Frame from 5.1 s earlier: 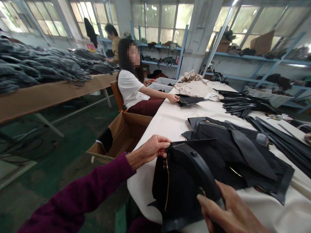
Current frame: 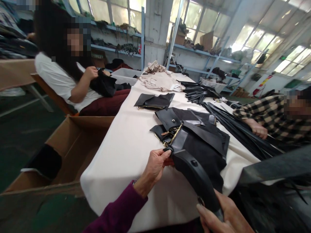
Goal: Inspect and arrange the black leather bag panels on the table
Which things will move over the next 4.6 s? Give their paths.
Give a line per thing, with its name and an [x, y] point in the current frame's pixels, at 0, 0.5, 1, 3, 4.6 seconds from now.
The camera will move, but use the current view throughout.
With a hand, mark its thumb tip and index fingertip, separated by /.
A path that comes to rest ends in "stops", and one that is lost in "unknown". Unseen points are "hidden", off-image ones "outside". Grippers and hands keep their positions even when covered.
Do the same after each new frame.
black curved handheld tool: hidden hidden [220, 148] [183, 158] [199, 171]
black leather bag panel with zipper: [199, 152] [197, 162] [193, 159] [169, 173] [170, 189]
left hand: [174, 152]/[175, 156] [162, 154]/[160, 160] [185, 139]/[187, 135] [149, 136]/[146, 140] [174, 156]/[176, 157]

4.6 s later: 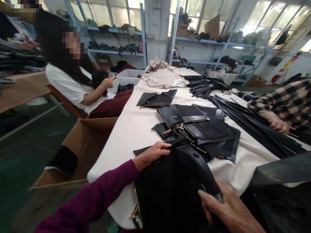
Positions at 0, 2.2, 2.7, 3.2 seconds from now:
black curved handheld tool: [200, 172] hidden [165, 167] [165, 170]
black leather bag panel with zipper: [168, 191] [161, 138] [157, 137] [161, 137]
left hand: [173, 156]/[176, 156] [141, 158]/[145, 164] [143, 169]/[145, 178] [146, 167]/[148, 171]

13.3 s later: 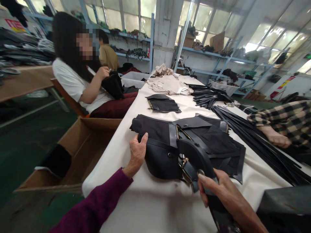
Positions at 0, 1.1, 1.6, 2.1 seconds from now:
black curved handheld tool: [202, 165] [214, 163] [204, 172] [194, 181]
black leather bag panel with zipper: [158, 144] [149, 146] stops
left hand: [148, 134]/[147, 134] [138, 135]/[134, 139] [144, 190]/[153, 170] [152, 180]/[157, 164]
right hand: [198, 173]/[202, 190] [212, 174]/[219, 195] unknown

